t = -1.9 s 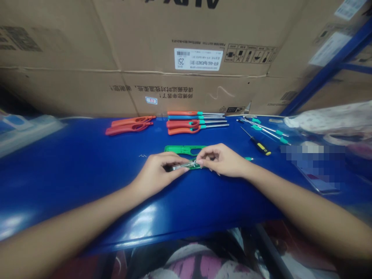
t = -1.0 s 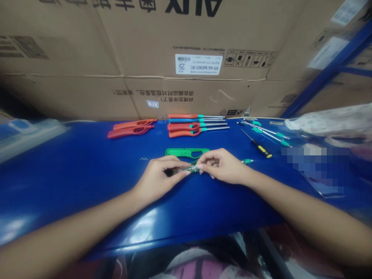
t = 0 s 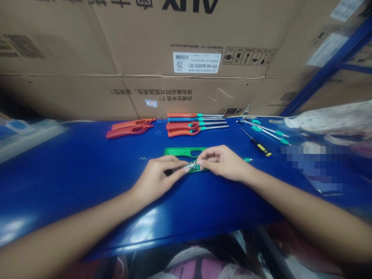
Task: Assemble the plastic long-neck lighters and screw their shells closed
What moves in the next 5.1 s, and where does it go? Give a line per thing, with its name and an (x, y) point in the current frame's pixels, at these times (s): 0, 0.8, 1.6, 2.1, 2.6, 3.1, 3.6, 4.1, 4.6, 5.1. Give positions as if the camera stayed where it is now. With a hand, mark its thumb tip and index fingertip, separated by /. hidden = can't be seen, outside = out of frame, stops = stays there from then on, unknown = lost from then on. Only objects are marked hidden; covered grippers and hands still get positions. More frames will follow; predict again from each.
left hand: (189, 170)/(192, 166) (189, 170)/(192, 165) (188, 170)/(191, 165) (183, 172)/(187, 168) stops
right hand: (196, 165)/(197, 165) (194, 165)/(197, 165) (196, 164)/(196, 167) (199, 173)/(192, 163) (200, 172)/(192, 163) (203, 172)/(204, 168) (206, 169)/(204, 169) (206, 168)/(204, 169) (208, 166)/(206, 168) (200, 169)/(206, 170)

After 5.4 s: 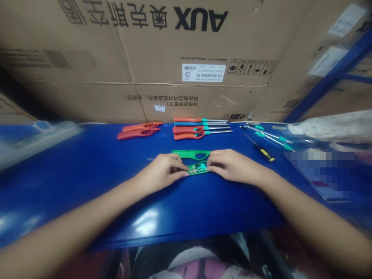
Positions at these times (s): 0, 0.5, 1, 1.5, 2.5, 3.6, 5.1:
left hand: (188, 174)/(191, 171) (188, 174)/(191, 172) (188, 175)/(192, 171) (189, 174)/(192, 172) (189, 174)/(191, 171) (190, 175)/(200, 172) (186, 176)/(203, 173)
right hand: (208, 169)/(210, 171) (215, 167)/(214, 171) (209, 170)/(209, 170) (202, 170)/(204, 167) (204, 169)/(205, 169) (206, 170)/(206, 170) (216, 171)/(214, 173)

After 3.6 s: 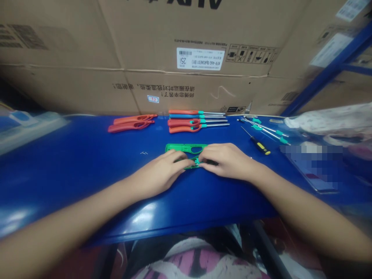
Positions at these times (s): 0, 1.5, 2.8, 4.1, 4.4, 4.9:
right hand: (202, 164)/(201, 164) (212, 165)/(210, 167) (213, 162)/(210, 166) (212, 163)/(207, 165) (213, 165)/(210, 167) (207, 168)/(212, 168)

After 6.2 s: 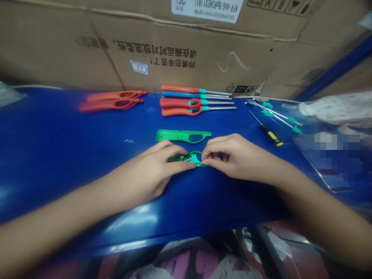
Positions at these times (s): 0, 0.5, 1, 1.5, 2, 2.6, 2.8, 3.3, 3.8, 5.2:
green lighter body with metal neck: (193, 160) (193, 160) (193, 160) (193, 160) (194, 159) (186, 162) (184, 162) (188, 162) (187, 162) (187, 165)
green lighter shell cover half: (183, 136) (183, 136) (183, 136) (183, 136) (183, 136) (183, 136) (183, 136) (182, 136) (184, 141) (186, 159)
left hand: (172, 168)/(198, 167) (173, 168)/(198, 166) (174, 168)/(200, 166) (178, 167)/(197, 166) (178, 168)/(196, 164) (175, 165)/(176, 164) (174, 165)/(174, 165) (173, 165)/(175, 164) (173, 153)/(181, 139) (174, 169)/(181, 160)
right hand: (206, 161)/(206, 166) (207, 161)/(206, 167) (206, 162)/(206, 168) (213, 160)/(214, 164) (210, 152)/(212, 156) (204, 180)/(182, 163) (204, 185)/(180, 163) (209, 148)/(191, 145) (208, 143)/(208, 143) (201, 169)/(194, 156)

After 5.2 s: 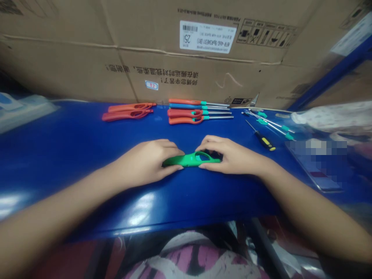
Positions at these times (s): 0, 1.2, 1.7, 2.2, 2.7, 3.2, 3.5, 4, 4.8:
green lighter body with metal neck: (191, 164) (190, 163) (190, 163) (190, 163) (191, 163) (191, 154) (192, 151) (194, 143) (192, 155)
green lighter shell cover half: (189, 160) (190, 159) (190, 159) (190, 159) (190, 159) (191, 151) (192, 147) (193, 138) (192, 151)
left hand: (180, 166)/(186, 160) (178, 167)/(183, 160) (178, 167)/(183, 160) (178, 168)/(184, 160) (178, 167)/(183, 160) (182, 157)/(185, 151) (184, 156)/(186, 148) (182, 146)/(182, 141) (187, 162)/(186, 150)
right hand: (202, 167)/(197, 156) (200, 169)/(197, 156) (202, 166)/(197, 156) (201, 167)/(197, 156) (202, 166)/(197, 155) (205, 157)/(204, 156) (208, 152)/(207, 151) (211, 143)/(208, 143) (201, 159)/(198, 154)

